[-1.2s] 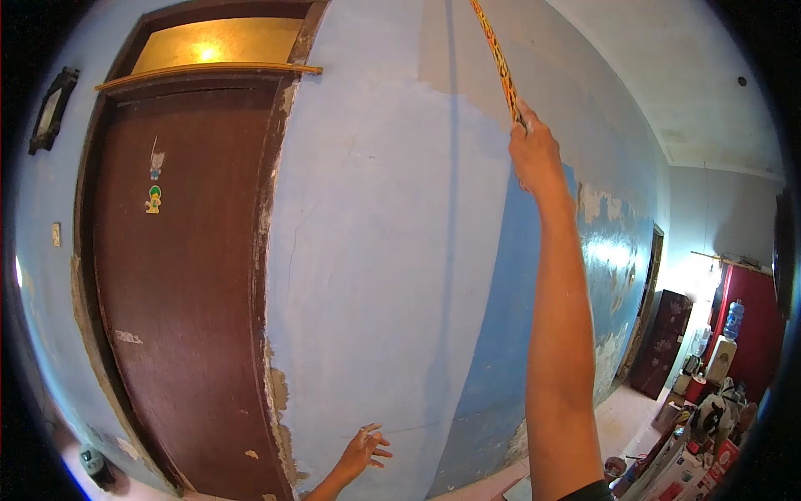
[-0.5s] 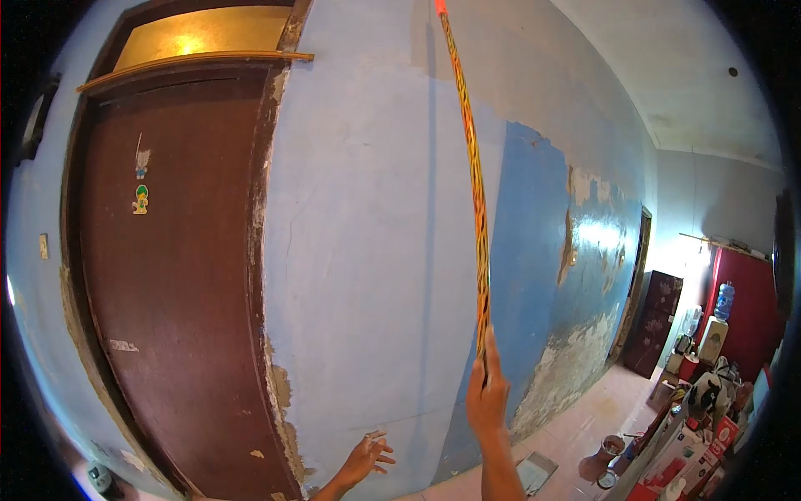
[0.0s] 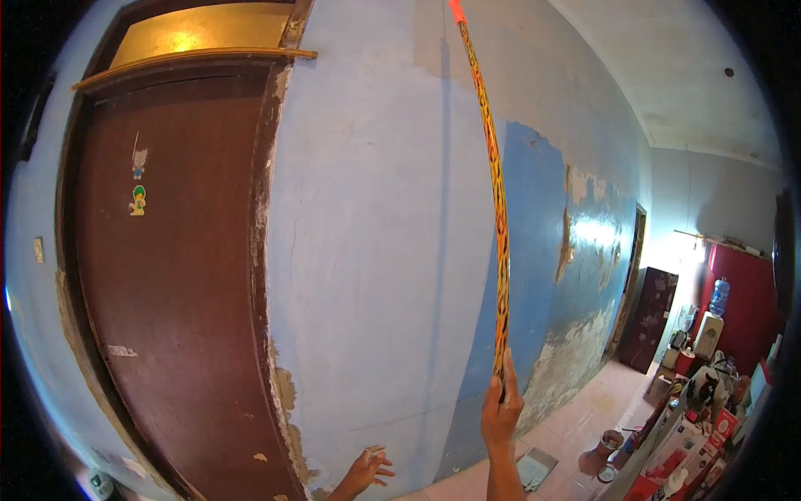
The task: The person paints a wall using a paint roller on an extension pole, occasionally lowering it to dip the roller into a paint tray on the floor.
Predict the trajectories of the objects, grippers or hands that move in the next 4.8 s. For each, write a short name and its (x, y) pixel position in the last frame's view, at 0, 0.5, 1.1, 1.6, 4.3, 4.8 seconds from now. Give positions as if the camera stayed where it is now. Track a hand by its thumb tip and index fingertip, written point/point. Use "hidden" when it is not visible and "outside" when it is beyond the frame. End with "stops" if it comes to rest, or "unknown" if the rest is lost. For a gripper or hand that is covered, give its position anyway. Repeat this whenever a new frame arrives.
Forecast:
paint roller on yellow-black patterned extension pole: (498, 194) (506, 75) (516, 83) (516, 210) hidden hidden
left hand: (381, 451)/(384, 448) (368, 453)/(372, 447) (367, 464)/(368, 457) (388, 469)/(390, 463) unknown
right hand: (498, 378)/(508, 355) (534, 179)/(537, 157) (546, 188)/(548, 165) (519, 382)/(531, 358) unknown

